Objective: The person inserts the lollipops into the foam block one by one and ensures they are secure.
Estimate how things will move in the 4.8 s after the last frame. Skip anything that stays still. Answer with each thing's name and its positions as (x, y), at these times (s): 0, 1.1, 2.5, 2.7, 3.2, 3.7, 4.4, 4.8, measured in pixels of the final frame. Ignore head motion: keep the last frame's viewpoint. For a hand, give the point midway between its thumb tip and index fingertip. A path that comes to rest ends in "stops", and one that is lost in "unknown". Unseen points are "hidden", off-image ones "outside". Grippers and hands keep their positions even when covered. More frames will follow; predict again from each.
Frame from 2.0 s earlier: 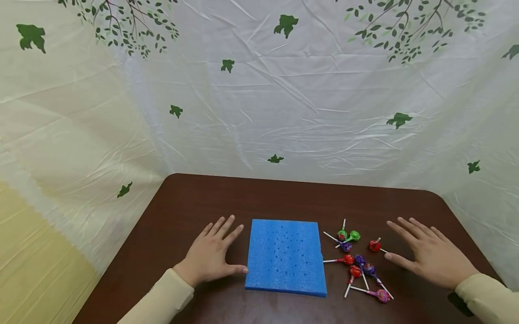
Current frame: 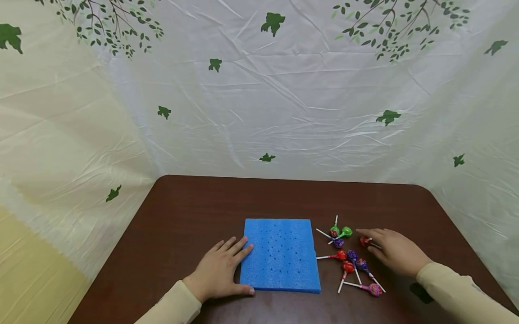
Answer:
red lollipop: (366, 241) (360, 242) (349, 223) (345, 220) (326, 214) (302, 211) (280, 212) (276, 215)
right hand: (368, 238) (364, 242) (356, 223) (353, 221) (334, 214) (310, 210) (288, 210) (284, 212)

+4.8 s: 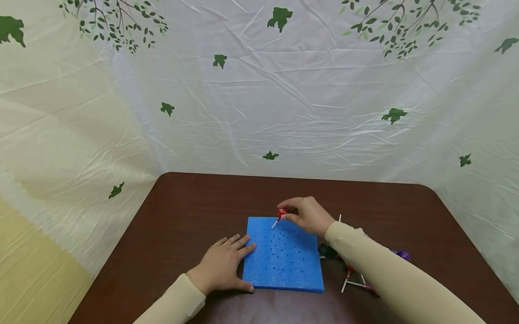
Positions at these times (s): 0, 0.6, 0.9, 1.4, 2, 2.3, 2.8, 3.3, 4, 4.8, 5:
right hand: (288, 211) (287, 214) (286, 215) (284, 216) (285, 218) (285, 217) (285, 216) (285, 217) (299, 214) (351, 221) (356, 221)

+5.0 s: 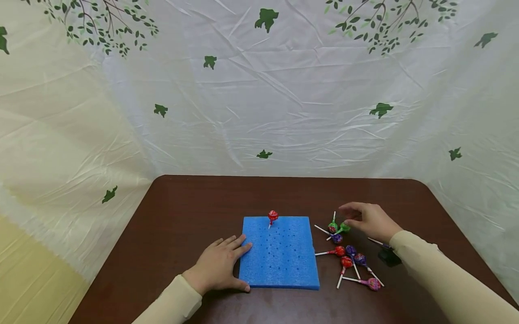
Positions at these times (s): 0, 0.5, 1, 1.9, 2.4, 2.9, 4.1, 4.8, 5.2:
green lollipop: (343, 229) (343, 221) (343, 221) (340, 206) (330, 205) (315, 207) (292, 219) stops
right hand: (348, 215) (348, 219) (348, 219) (346, 204) (335, 203) (321, 204) (300, 217) stops

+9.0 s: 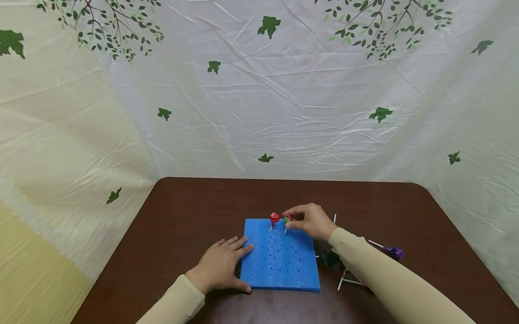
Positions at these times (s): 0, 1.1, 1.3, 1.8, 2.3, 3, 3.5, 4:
green lollipop: hidden (334, 227) (334, 227) (330, 223) (331, 216) (329, 207) (320, 209) (301, 227)
right hand: (293, 220) (340, 221) (339, 224) (336, 223) (336, 216) (334, 206) (326, 209) (308, 226)

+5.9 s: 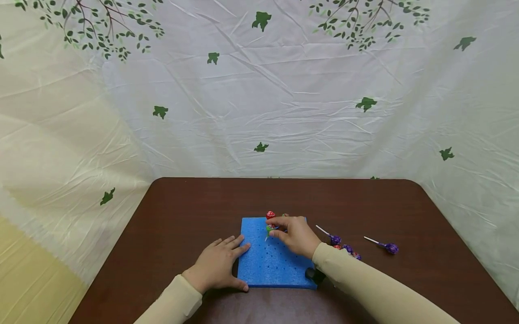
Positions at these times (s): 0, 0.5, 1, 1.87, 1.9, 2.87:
green lollipop: (270, 229) (272, 222) (277, 212) (278, 212) (278, 212) (277, 220)
right hand: (276, 226) (278, 219) (282, 208) (283, 208) (283, 208) (332, 204)

